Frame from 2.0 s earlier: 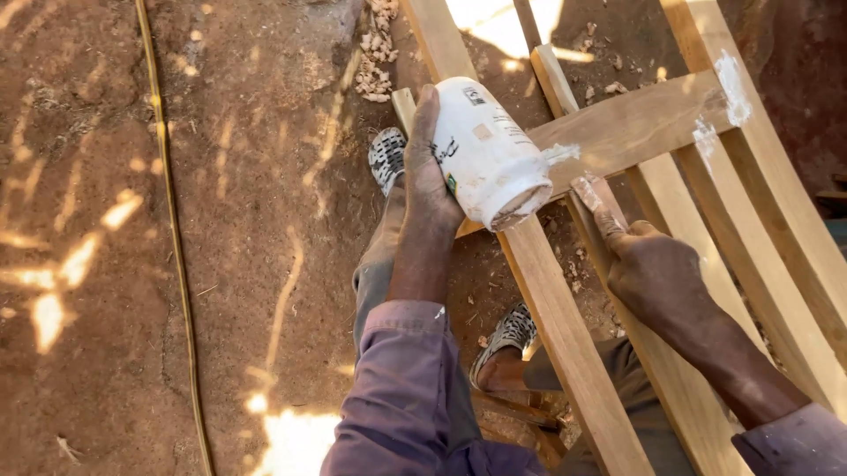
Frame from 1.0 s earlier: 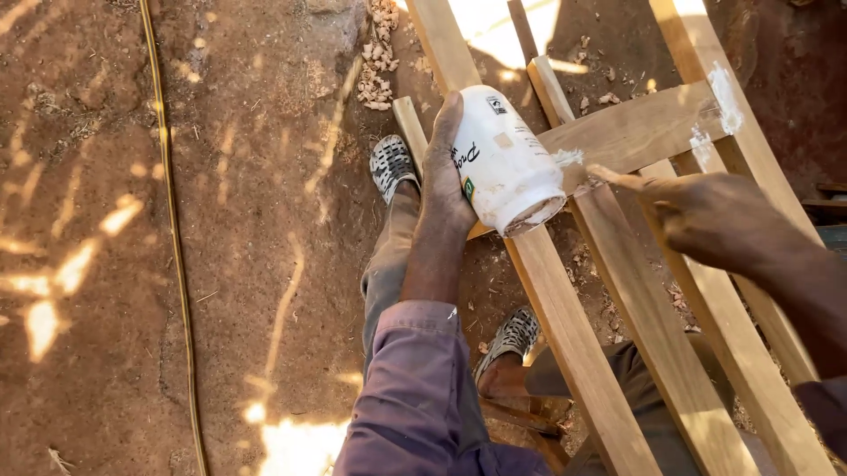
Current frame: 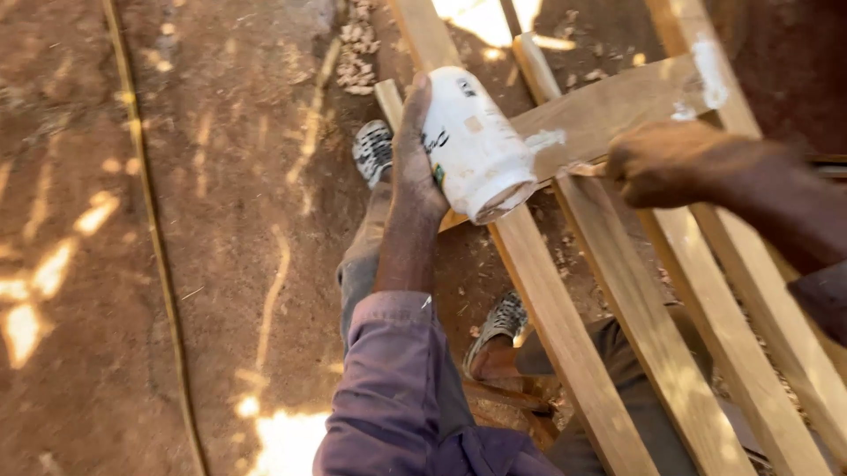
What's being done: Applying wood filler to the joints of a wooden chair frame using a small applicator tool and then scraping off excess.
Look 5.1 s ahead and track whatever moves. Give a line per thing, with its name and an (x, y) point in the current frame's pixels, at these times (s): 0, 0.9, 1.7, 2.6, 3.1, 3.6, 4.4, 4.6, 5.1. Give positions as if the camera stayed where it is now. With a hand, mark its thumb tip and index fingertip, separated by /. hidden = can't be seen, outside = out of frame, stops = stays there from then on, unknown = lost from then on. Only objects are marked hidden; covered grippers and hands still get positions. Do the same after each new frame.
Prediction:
white plastic jar of wood filler: (476, 144) (487, 146) (486, 154) (493, 152) (490, 153) (493, 152) (483, 149) stops
thin metal applicator tool: (609, 169) (611, 152) (617, 144) (600, 147) (605, 147) (657, 124) (617, 175) (613, 164) (642, 135)
left hand: (426, 86)/(450, 81) (453, 86)/(470, 87) (461, 92)/(473, 101) (470, 92)/(481, 104) (467, 90)/(483, 102) (470, 90)/(482, 101) (452, 84)/(475, 94) (453, 82)/(471, 91) (454, 89)/(470, 99)
right hand: (637, 185)/(645, 195) (595, 159)/(629, 168) (612, 139)/(627, 144) (584, 153)/(628, 151) (602, 148)/(648, 140) (652, 129)/(711, 116) (619, 185)/(610, 169) (600, 162)/(626, 189) (635, 137)/(639, 140)

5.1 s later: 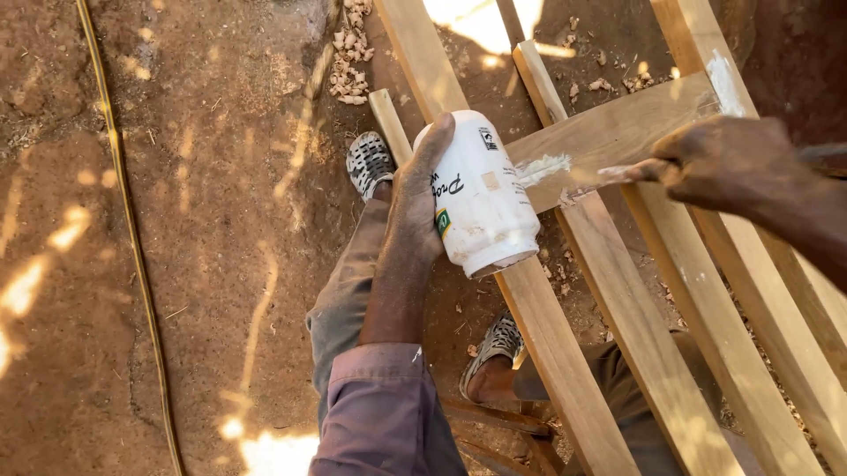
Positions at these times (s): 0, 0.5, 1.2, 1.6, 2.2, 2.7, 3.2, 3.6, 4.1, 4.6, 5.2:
white plastic jar of wood filler: (480, 193) (486, 191) (486, 190) (486, 194) (489, 193) (487, 190) (486, 189) (485, 187) (473, 177) (469, 181) (476, 181)
thin metal applicator tool: (655, 169) (616, 187) (615, 191) (652, 170) (661, 173) (702, 169) (666, 194) (642, 233) (633, 278) (600, 282) (581, 252)
left hand: (451, 127)/(469, 131) (457, 130)/(472, 136) (458, 128)/(475, 130) (460, 129)/(474, 135) (465, 128)/(477, 134) (464, 122)/(474, 129) (463, 124)/(473, 133) (456, 128)/(470, 125) (427, 129)/(454, 121) (414, 127)/(440, 121) (425, 128)/(454, 131)
right hand: (648, 171)/(651, 173) (591, 189)/(611, 199) (595, 190)/(644, 209) (660, 165)/(691, 187) (655, 174)/(668, 177) (661, 167)/(659, 168) (640, 202)/(635, 157) (636, 249)/(619, 290) (594, 259)/(598, 293) (584, 281)/(581, 306) (571, 237)/(596, 280)

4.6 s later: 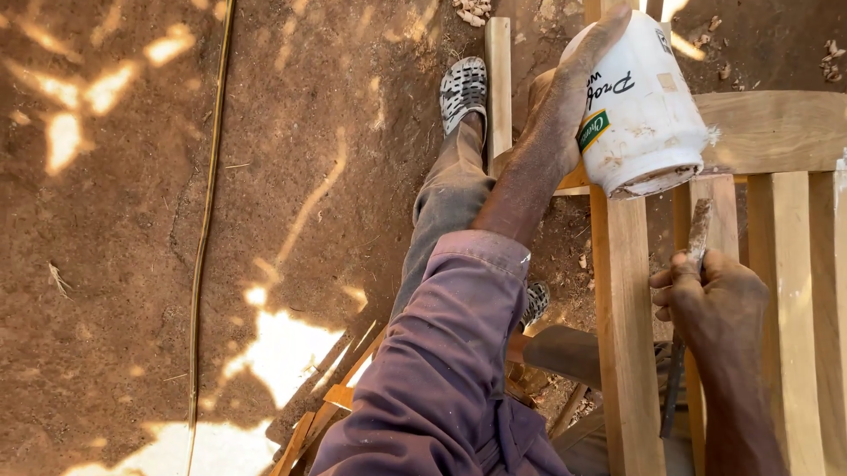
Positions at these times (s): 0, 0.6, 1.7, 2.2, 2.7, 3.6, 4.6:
white plastic jar of wood filler: (638, 106) (646, 109) (650, 110) (653, 108) (642, 112) (629, 178) outside
thin metal applicator tool: (693, 262) (673, 233) (681, 249) (699, 256) (679, 249) (831, 424) outside
left hand: (625, 22)/(631, 35) (640, 25)/(638, 51) (619, 57)/(613, 85) (626, 48)/(614, 82) (625, 40)/(614, 76) (617, 81)/(646, 88) outside
right hand: (676, 257)/(661, 279) (669, 216)/(677, 264) (685, 215)/(693, 261) (694, 237)/(670, 261) (671, 224)/(675, 273) outside/(758, 381) outside

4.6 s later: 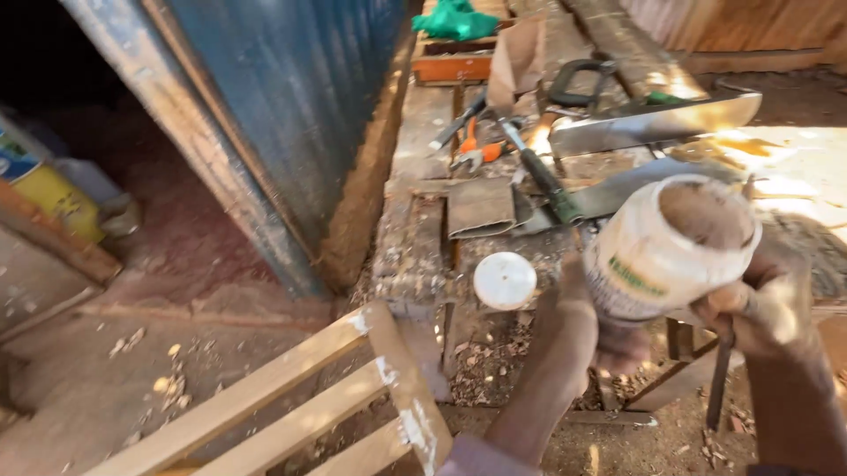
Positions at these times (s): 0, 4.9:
wooden chair frame: (304, 416) outside
left hand: (569, 259)/(628, 298) outside

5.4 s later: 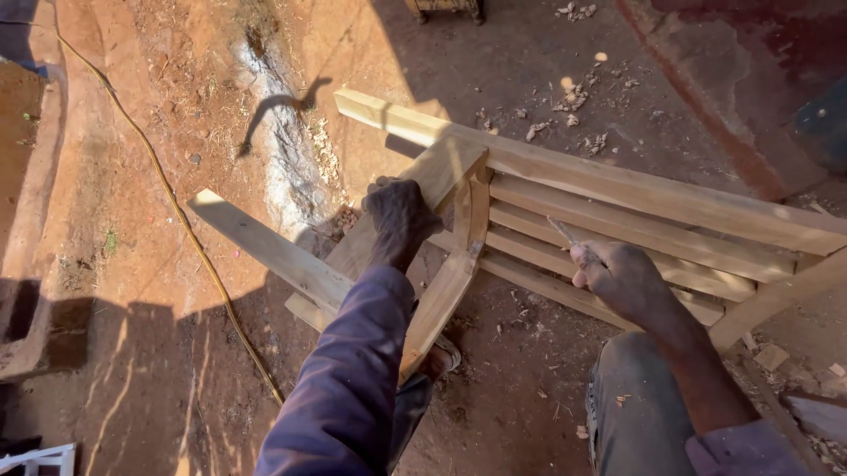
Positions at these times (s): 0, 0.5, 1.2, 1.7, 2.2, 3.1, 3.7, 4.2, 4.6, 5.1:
thin metal applicator tool: (582, 254) (537, 230) (503, 277) (540, 221) (498, 228) (505, 214) (519, 201) (519, 198) (518, 197) (516, 191)
wooden chair frame: (527, 235) (508, 220) (495, 213) (498, 221) (488, 220) (483, 221) (476, 222) (476, 222) (483, 222) (488, 223)
left hand: (435, 225)/(400, 202) (464, 189)/(418, 183) (466, 176)/(413, 170) (459, 189)/(412, 175) (459, 195)/(405, 180) (462, 193)/(407, 183) (436, 190)/(402, 181) (420, 191)/(399, 180) (450, 192)/(401, 181) (459, 195)/(404, 181)
right hand: (578, 247)/(575, 282) (527, 220)/(524, 233) (509, 248)/(498, 264) (532, 209)/(527, 214) (496, 206)/(489, 215) (496, 212)/(505, 200) (516, 205)/(510, 188) (516, 203)/(515, 209) (518, 199)/(512, 188) (512, 207)/(514, 207)

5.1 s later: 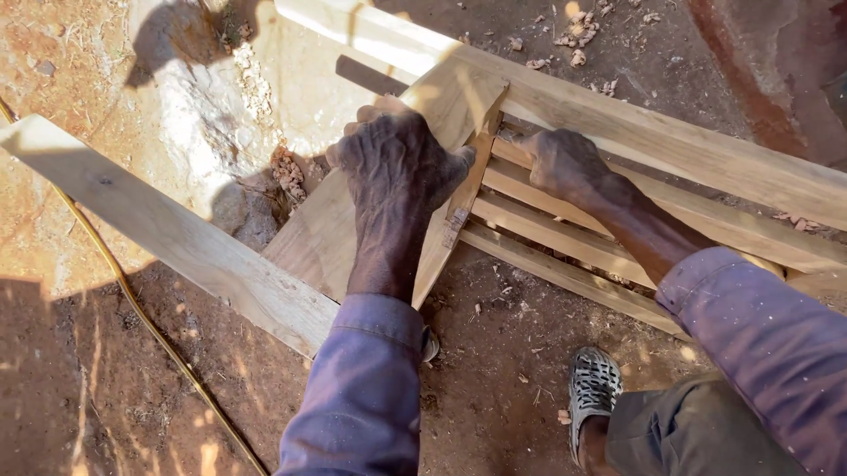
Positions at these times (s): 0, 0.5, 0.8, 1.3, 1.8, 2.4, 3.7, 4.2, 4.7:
thin metal applicator tool: (529, 147) (530, 162) (524, 150) (530, 145) (521, 145) (515, 149) (530, 154) (511, 144) (532, 167)
left hand: (473, 152)/(387, 123) (467, 153)/(385, 127) (471, 155)/(384, 128) (467, 155)/(384, 133) (474, 152)/(383, 125) (469, 135)/(391, 126) (476, 152)/(385, 129) (467, 140)/(387, 124) (478, 132)/(393, 136)
right hand: (525, 170)/(523, 169) (530, 164)/(518, 151) (521, 163)/(510, 149) (538, 170)/(540, 175) (532, 168)/(532, 177) (520, 160)/(518, 151) (527, 172)/(520, 163) (519, 164)/(515, 159) (530, 173)/(523, 143)

